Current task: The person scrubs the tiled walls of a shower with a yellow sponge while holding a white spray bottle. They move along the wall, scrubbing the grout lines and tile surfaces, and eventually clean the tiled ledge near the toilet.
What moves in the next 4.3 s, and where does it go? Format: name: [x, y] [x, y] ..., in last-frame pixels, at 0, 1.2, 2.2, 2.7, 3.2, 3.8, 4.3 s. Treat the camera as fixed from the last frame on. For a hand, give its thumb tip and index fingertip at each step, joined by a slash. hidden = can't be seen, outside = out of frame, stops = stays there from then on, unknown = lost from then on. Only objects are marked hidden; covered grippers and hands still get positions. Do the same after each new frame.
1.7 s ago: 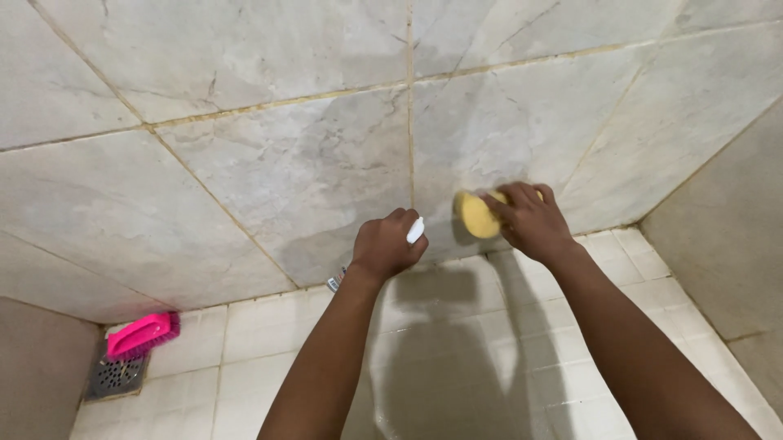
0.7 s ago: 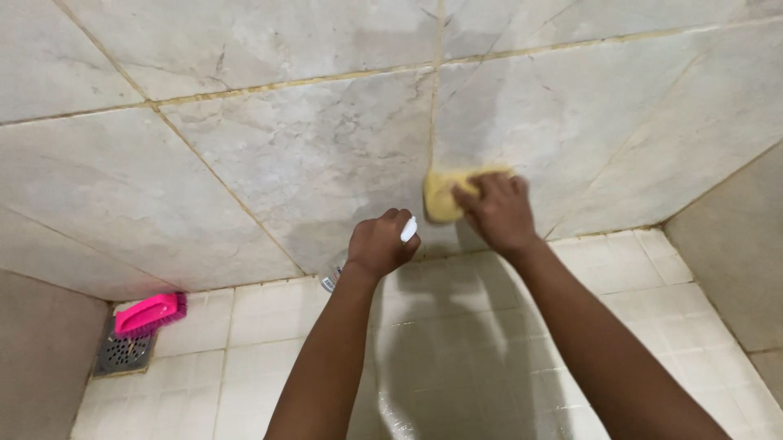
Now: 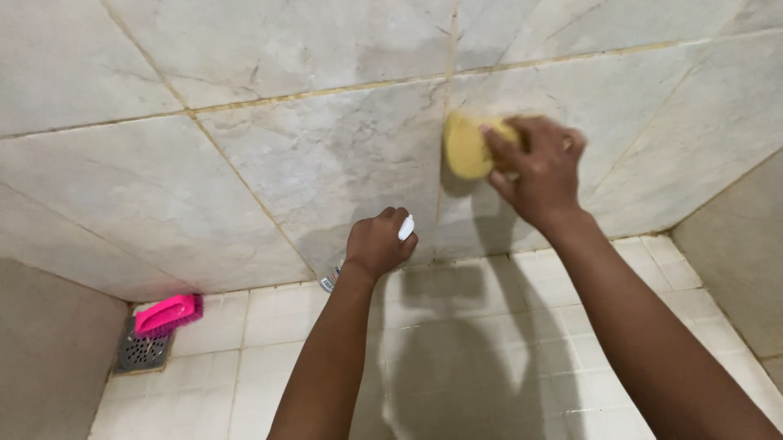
yellow sponge: [483, 144] [464, 188] [531, 243] [576, 234] [671, 129] [557, 115] [546, 109]
spray bottle with white nozzle: [405, 229] [416, 233] [457, 230] [508, 205] [515, 197] [445, 208] [421, 199]
left hand: [411, 235]/[402, 223] [423, 241]/[415, 224] [464, 236]/[458, 221] [524, 203]/[518, 198] [529, 196]/[522, 189] [455, 207]/[449, 200] [431, 201]/[425, 190]
right hand: [492, 182]/[479, 142] [477, 202]/[458, 176] [545, 260]/[532, 230] [588, 258]/[581, 221] [661, 171]/[685, 124] [558, 150]/[588, 107] [546, 147]/[563, 103]

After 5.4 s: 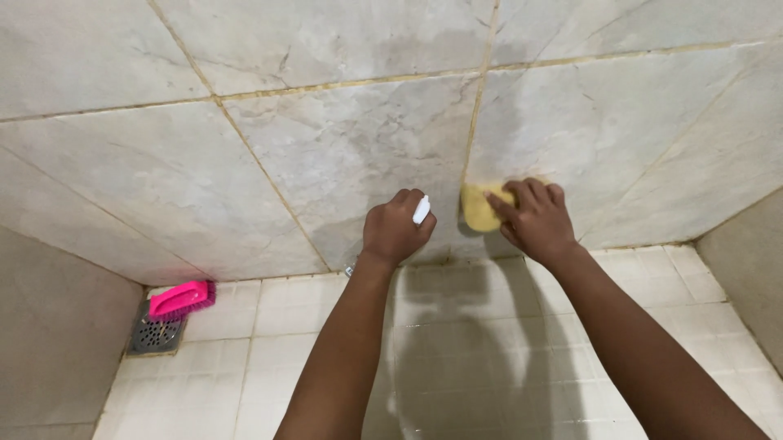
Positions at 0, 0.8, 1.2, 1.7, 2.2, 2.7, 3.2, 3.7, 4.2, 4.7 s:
yellow sponge: [493, 205] [486, 241] [480, 238] [507, 241] [512, 141] [488, 231] [516, 113] [490, 193] [512, 151] [501, 186]
spray bottle with white nozzle: [421, 210] [423, 218] [424, 223] [423, 225] [421, 226] [422, 226] [444, 222] [432, 222] [429, 225] [438, 227]
left hand: [429, 213]/[422, 201] [431, 222]/[423, 210] [429, 228]/[422, 214] [427, 228]/[420, 217] [426, 229]/[418, 218] [427, 232]/[419, 218] [447, 229]/[441, 215] [438, 232]/[429, 213] [433, 231]/[426, 218] [442, 233]/[435, 220]
right hand: [504, 221]/[488, 192] [496, 245]/[483, 224] [494, 249]/[474, 223] [508, 240]/[497, 226] [519, 172]/[517, 130] [505, 232]/[483, 209] [521, 147]/[528, 113] [504, 210]/[486, 187] [511, 181]/[506, 149] [510, 196]/[495, 180]

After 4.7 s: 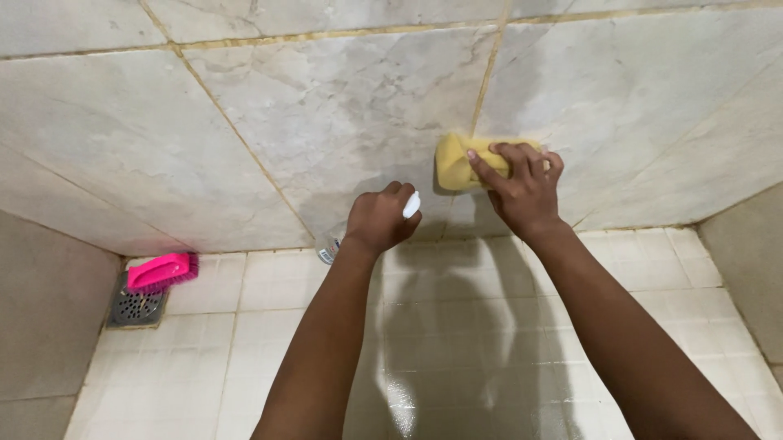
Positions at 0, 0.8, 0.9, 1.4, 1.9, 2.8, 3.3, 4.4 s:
yellow sponge: [478, 163] [477, 167] [468, 178] [476, 123] [469, 213] [567, 10] [470, 57] [502, 64]
spray bottle with white nozzle: [411, 205] [409, 201] [408, 201] [403, 202] [400, 199] [387, 97] [389, 74] [405, 62]
left hand: [415, 212]/[409, 198] [413, 206]/[405, 193] [413, 208]/[405, 193] [408, 211]/[399, 193] [405, 207]/[396, 192] [406, 81]/[401, 77] [413, 62]/[404, 62] [432, 46]/[420, 35]
right hand: [488, 174]/[471, 156] [495, 177]/[474, 157] [497, 184]/[468, 166] [489, 161]/[484, 118] [499, 215]/[461, 201] [553, 75]/outside [469, 112]/[479, 37] [503, 89]/[499, 43]

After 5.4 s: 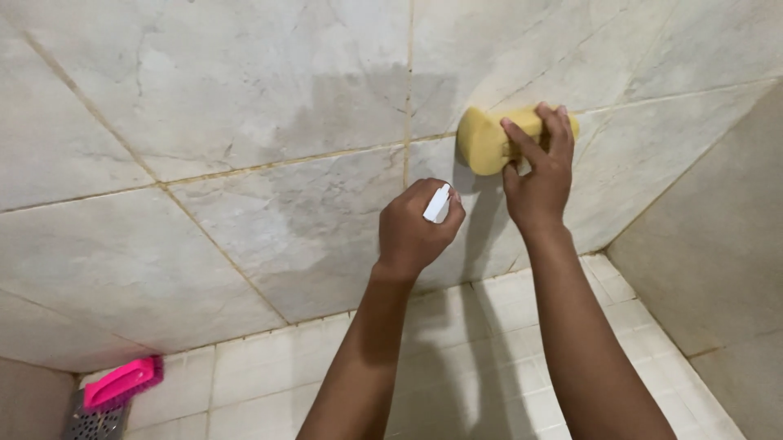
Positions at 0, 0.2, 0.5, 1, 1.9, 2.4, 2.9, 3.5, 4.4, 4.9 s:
yellow sponge: [508, 137] [514, 170] [543, 128] [509, 172] [349, 140] [305, 137] [234, 185] [290, 237] [542, 248] [569, 250]
spray bottle with white nozzle: [437, 204] [461, 200] [473, 199] [458, 205] [239, 233] [217, 243] [164, 270] [190, 272] [462, 213] [560, 196]
left hand: [456, 196]/[450, 193] [480, 192]/[471, 188] [492, 192]/[486, 187] [476, 198]/[470, 196] [252, 220]/[246, 214] [229, 228]/[226, 226] [175, 256]/[168, 252] [204, 262]/[195, 259] [476, 209]/[467, 206] [581, 193]/[570, 189]
right hand: [507, 166]/[501, 126] [516, 193]/[502, 164] [538, 159]/[541, 118] [513, 201]/[517, 165] [363, 176]/[348, 130] [326, 174]/[303, 136] [264, 220]/[230, 182] [302, 246]/[266, 239] [551, 273]/[555, 238] [577, 275]/[582, 237]

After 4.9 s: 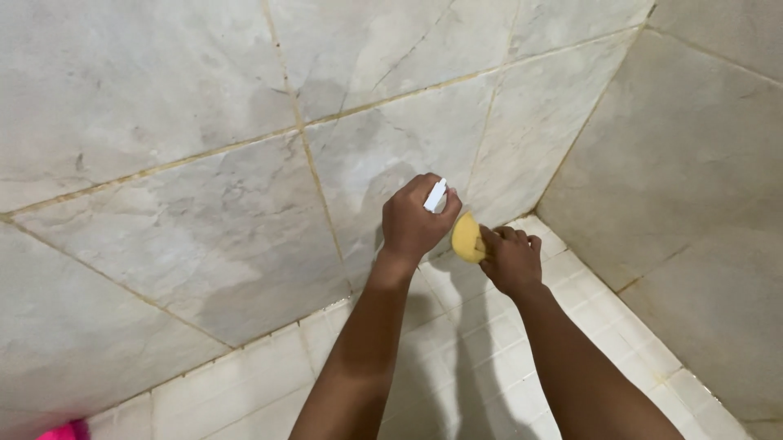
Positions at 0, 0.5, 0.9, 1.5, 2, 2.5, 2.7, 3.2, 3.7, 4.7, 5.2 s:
yellow sponge: [472, 240] [508, 170] [464, 60] [430, 185] [374, 129] [350, 113] [324, 167] [282, 122] [249, 130] [278, 198] [353, 220]
spray bottle with white nozzle: [436, 196] [431, 182] [396, 191] [376, 220] [330, 223] [290, 228] [283, 231] [220, 239] [186, 251] [206, 246] [252, 229]
left hand: [452, 190]/[444, 188] [448, 173]/[441, 167] [411, 180]/[406, 178] [386, 215]/[382, 209] [343, 213]/[338, 211] [302, 219]/[298, 216] [295, 223]/[290, 221] [230, 229]/[223, 226] [199, 237]/[195, 236] [220, 234]/[216, 232] [267, 218]/[265, 222]
right hand: [483, 262]/[482, 225] [524, 187]/[508, 158] [478, 94]/[465, 46] [425, 214]/[421, 181] [382, 159]/[386, 111] [355, 149]/[351, 106] [329, 198]/[310, 162] [311, 165]/[287, 118] [279, 163]/[256, 121] [300, 219]/[264, 193] [360, 231]/[338, 220]

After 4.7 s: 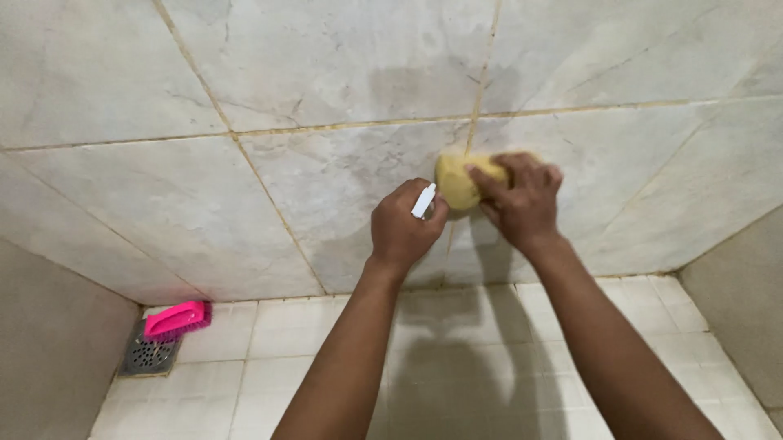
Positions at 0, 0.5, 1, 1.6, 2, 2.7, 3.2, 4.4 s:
yellow sponge: [478, 178] [525, 221] [659, 140] [531, 176] outside outside outside outside
spray bottle with white nozzle: [423, 202] [464, 199] [498, 202] [477, 185] [522, 156] outside outside outside
left hand: [439, 195]/[434, 192] [482, 194]/[476, 197] [519, 198]/[508, 208] [496, 179]/[490, 174] [545, 148]/[540, 150] outside outside outside
right hand: [485, 204]/[472, 171] [526, 233]/[510, 216] [636, 183]/[672, 144] [535, 195]/[525, 162] [754, 53]/outside outside outside outside

